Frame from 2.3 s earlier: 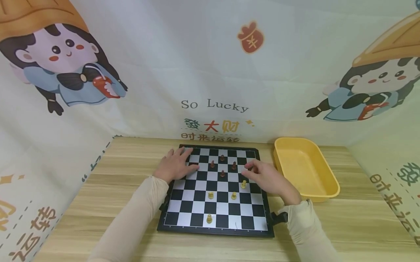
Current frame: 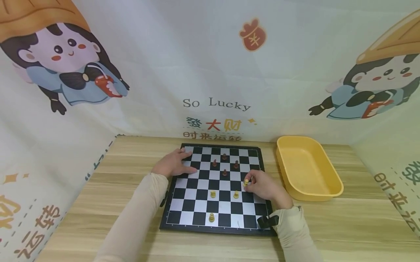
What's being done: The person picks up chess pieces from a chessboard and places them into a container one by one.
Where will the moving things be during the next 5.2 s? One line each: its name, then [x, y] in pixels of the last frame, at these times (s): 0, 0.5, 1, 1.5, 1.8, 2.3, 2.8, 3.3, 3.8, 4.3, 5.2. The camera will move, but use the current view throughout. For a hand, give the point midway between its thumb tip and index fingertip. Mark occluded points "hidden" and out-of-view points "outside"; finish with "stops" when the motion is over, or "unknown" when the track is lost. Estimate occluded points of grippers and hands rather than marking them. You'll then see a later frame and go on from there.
yellow chess pawn: [246, 183] [246, 182] [245, 182] [250, 176] [255, 172] [263, 167] [274, 162] [280, 160] [288, 154] [293, 154] [297, 153]
right hand: [238, 182] [238, 182] [238, 181] [243, 177] [247, 173] [253, 169] [263, 166] [269, 161] [276, 157] [281, 156] [284, 155]

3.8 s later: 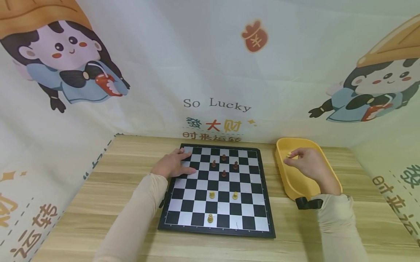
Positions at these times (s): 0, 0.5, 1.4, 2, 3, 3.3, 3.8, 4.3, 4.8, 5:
yellow chess pawn: [288, 156] [293, 156] [297, 154] [294, 155] [293, 159] [285, 160] [285, 160] [285, 160] hidden hidden
right hand: [276, 158] [280, 158] [283, 156] [282, 156] [281, 161] [281, 161] [282, 157] [278, 148] [265, 147] [257, 150]

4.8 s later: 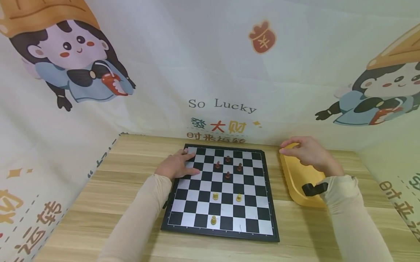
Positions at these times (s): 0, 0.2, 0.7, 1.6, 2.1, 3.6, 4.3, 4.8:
right hand: [270, 149] [262, 152] [250, 160] [236, 177] [233, 182] [231, 194] stops

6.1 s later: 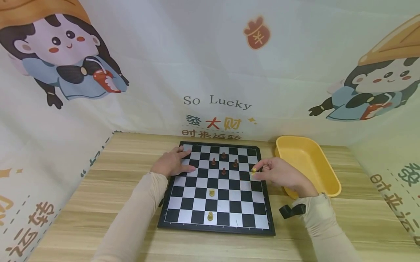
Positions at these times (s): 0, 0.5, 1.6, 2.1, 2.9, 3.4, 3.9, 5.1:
small yellow chess piece: [253, 170] [270, 157] [293, 145] [295, 143] [294, 145] [292, 148] [290, 149] [285, 153]
right hand: [246, 172] [260, 160] [281, 147] [282, 145] [281, 148] [280, 149] [279, 151] [277, 147]

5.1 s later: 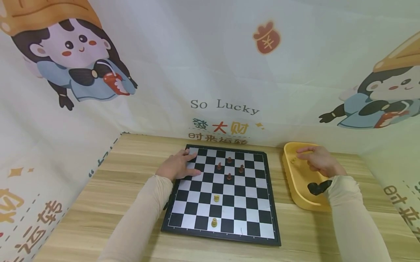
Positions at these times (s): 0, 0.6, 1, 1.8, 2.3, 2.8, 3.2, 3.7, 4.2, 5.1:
right hand: [285, 152] [267, 149] [251, 156] [227, 172] [216, 182] [212, 188] [212, 190] [211, 193] stops

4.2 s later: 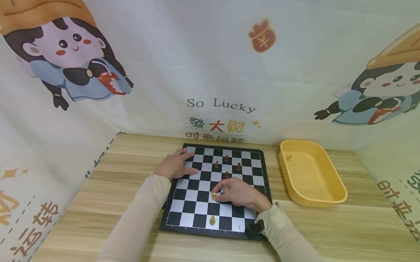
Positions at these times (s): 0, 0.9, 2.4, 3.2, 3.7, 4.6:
yellow chess rook: [215, 196] [214, 194] [238, 176] [265, 175] [280, 170] [295, 150]
right hand: [209, 192] [210, 192] [231, 175] [257, 175] [270, 170] [284, 151]

